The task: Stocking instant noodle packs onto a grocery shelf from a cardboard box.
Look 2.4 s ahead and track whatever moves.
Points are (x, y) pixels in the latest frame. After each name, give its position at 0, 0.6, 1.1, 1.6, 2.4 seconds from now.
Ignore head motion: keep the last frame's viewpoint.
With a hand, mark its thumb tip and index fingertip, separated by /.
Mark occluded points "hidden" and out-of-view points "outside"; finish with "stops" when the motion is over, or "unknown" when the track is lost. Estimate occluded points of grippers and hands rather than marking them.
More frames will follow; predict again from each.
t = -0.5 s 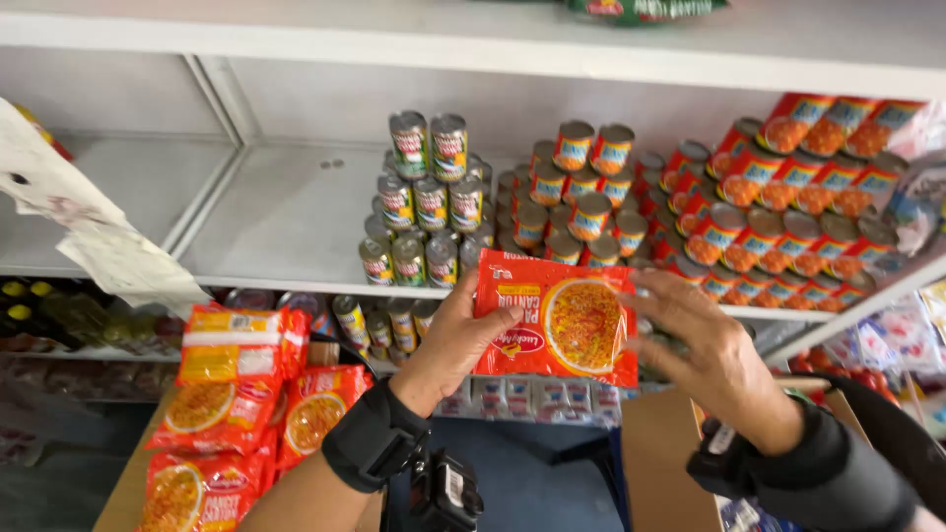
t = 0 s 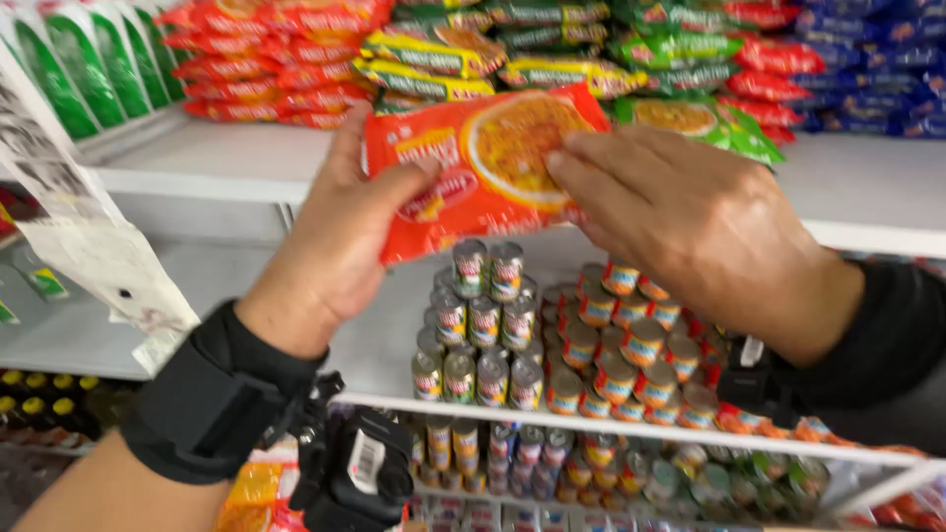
orange Pancit Canton noodle pack: (485, 167) outside outside outside outside
left hand: (424, 165)/(395, 99) outside outside outside (319, 40)/(346, 31)
right hand: (590, 227)/(559, 158) outside outside outside (379, 41)/(378, 27)

